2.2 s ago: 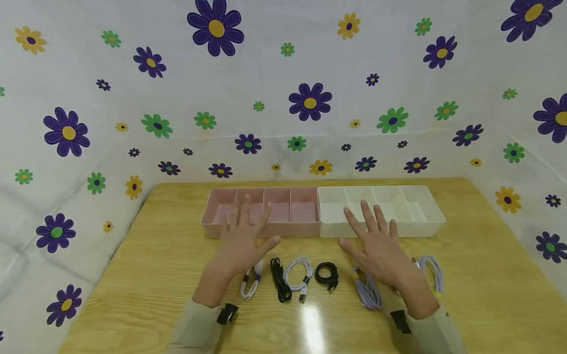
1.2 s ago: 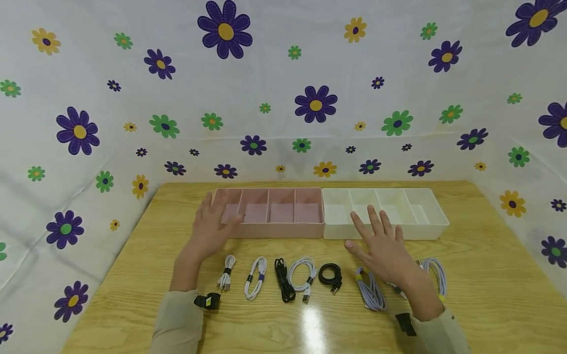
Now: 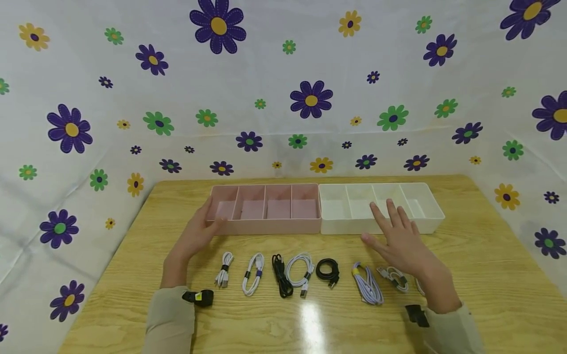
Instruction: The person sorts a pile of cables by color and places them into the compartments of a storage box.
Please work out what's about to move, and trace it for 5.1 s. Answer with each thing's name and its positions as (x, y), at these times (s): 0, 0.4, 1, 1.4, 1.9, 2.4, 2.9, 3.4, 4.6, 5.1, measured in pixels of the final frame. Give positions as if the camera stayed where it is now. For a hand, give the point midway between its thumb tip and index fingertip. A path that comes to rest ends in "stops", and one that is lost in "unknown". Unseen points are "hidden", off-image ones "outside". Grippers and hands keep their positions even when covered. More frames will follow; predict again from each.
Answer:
small bundled white cable: (395, 278) (395, 278) (395, 278) (395, 278) (395, 279) (393, 276) (391, 268) (389, 265) (383, 240) (380, 234)

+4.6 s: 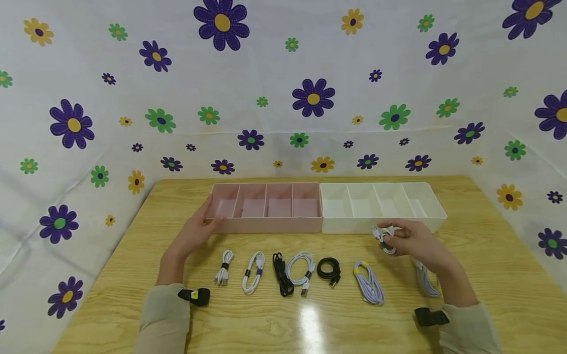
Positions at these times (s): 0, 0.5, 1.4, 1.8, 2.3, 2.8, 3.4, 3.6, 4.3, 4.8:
small bundled white cable: (385, 239) (382, 233) (367, 226) (349, 211) (333, 202) (317, 197) (304, 201) (301, 202) stops
right hand: (366, 229) (364, 220) (350, 216) (336, 203) (323, 184) (311, 176) (295, 181) (291, 182) stops

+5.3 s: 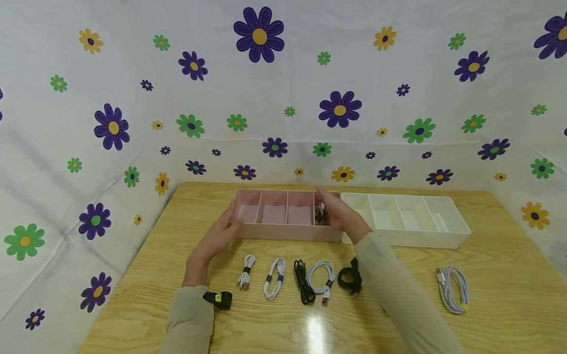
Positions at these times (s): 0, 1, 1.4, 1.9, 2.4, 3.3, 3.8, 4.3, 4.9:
right hand: (302, 192) (301, 197) (304, 195) (308, 192) (321, 190) (334, 192) (340, 194) (346, 199) (351, 208)

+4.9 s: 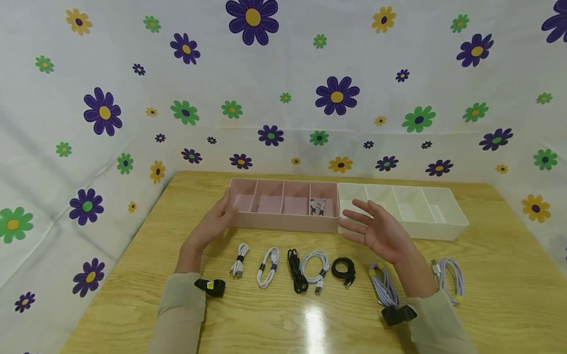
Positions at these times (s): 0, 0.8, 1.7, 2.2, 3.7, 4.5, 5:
right hand: (347, 199) (335, 207) (316, 225) (308, 237) (304, 257) (303, 252) (305, 247)

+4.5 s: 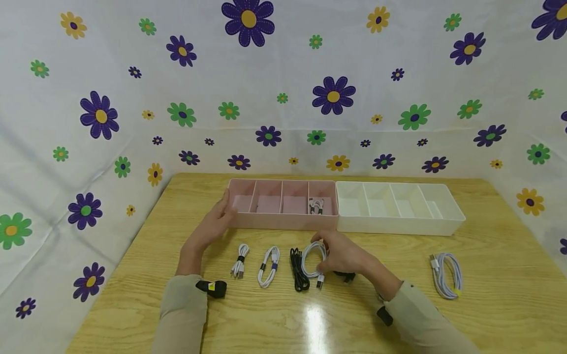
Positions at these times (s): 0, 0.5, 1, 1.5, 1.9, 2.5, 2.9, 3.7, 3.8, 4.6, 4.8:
round coiled white cable: (315, 261) (315, 257) (316, 250) (315, 240) (316, 232) (315, 222) (311, 216) (307, 202) (306, 201) (302, 197) (301, 194)
right hand: (303, 251) (305, 246) (306, 239) (304, 229) (306, 221) (306, 212) (304, 207) (303, 194) (304, 193) (300, 183) (298, 180)

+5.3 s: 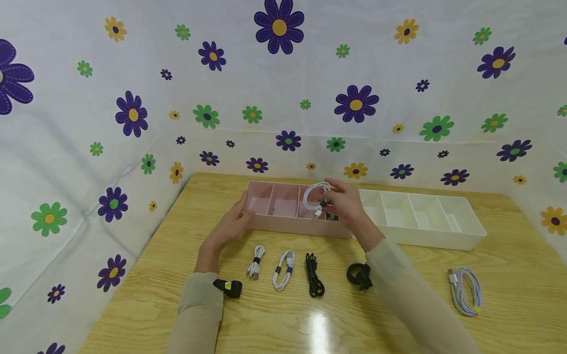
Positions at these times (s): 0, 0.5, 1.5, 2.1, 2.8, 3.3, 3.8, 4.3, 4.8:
round coiled white cable: (317, 197) (315, 196) (307, 205) (304, 208) (307, 209) stops
right hand: (313, 184) (311, 184) (296, 195) (288, 191) (293, 178) (296, 181) (295, 181) (296, 180) (301, 179)

